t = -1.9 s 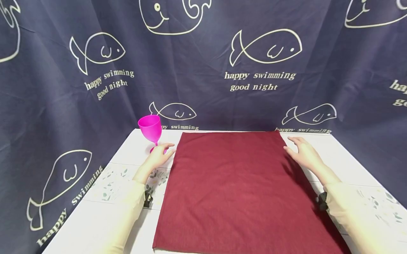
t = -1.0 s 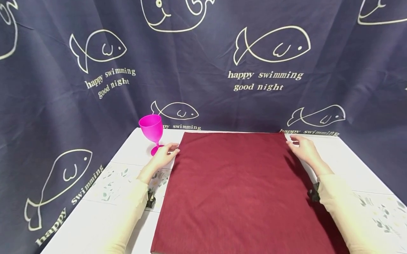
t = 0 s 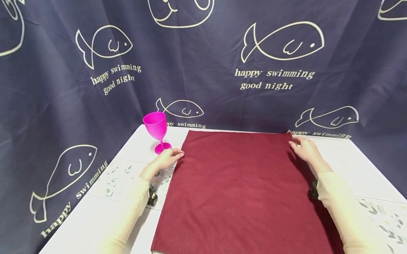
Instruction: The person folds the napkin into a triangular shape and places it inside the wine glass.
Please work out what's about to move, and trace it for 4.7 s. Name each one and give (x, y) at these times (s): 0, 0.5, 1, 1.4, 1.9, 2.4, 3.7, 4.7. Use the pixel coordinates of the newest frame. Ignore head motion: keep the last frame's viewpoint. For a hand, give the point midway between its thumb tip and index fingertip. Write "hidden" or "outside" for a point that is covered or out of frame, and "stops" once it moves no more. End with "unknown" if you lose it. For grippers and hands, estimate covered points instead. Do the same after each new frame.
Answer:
right hand: (296, 140) (294, 139) (293, 137) (293, 137) (291, 137) (292, 138) (289, 136) (287, 141)

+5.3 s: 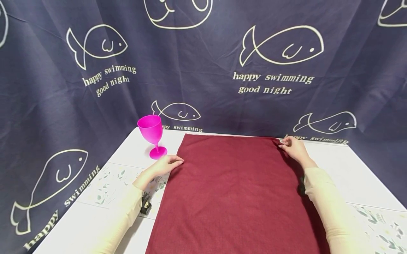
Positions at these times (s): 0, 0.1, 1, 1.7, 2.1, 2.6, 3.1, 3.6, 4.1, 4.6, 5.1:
dark red cloth napkin: (237, 194) (237, 194) (236, 195) (237, 200) (238, 203) (239, 206) (239, 207) stops
right hand: (286, 145) (286, 145) (283, 142) (282, 140) (283, 141) (282, 142) (274, 147) (263, 153) (257, 157) (250, 161) (241, 167)

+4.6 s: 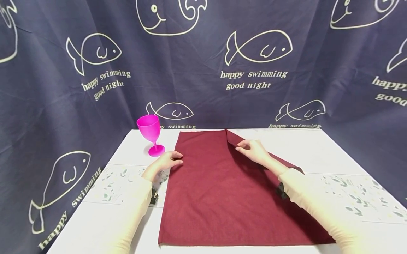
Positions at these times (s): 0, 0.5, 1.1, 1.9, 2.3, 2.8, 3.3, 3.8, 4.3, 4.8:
right hand: (241, 148) (233, 154) (226, 163) (225, 172) (225, 174) (224, 175) (223, 178) (226, 177) (227, 178) (229, 176)

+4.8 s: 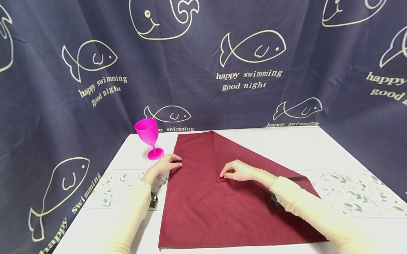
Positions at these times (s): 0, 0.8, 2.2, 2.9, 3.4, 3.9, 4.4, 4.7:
dark red cloth napkin: (230, 190) (230, 190) (230, 190) (231, 187) (231, 183) (232, 181) stops
right hand: (227, 176) (244, 171) (272, 186) (275, 184) (274, 173) (273, 173) (270, 180) (270, 173)

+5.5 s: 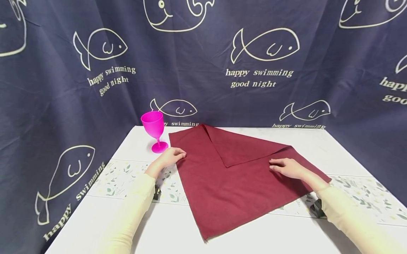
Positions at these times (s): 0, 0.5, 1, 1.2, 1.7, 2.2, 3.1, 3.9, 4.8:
dark red cloth napkin: (237, 174) (237, 174) (237, 172) (237, 171) (237, 169) (237, 170) (237, 168) (237, 168) (236, 164)
right hand: (274, 165) (271, 174) (272, 170) (272, 167) (271, 162) (271, 169) (270, 162) (267, 168) (266, 161)

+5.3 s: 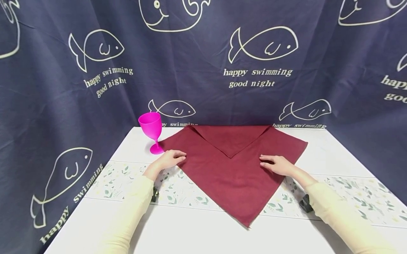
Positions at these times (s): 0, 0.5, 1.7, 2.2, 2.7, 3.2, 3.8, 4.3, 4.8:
right hand: (264, 162) (265, 160) (246, 154) (239, 154) (234, 156) stops

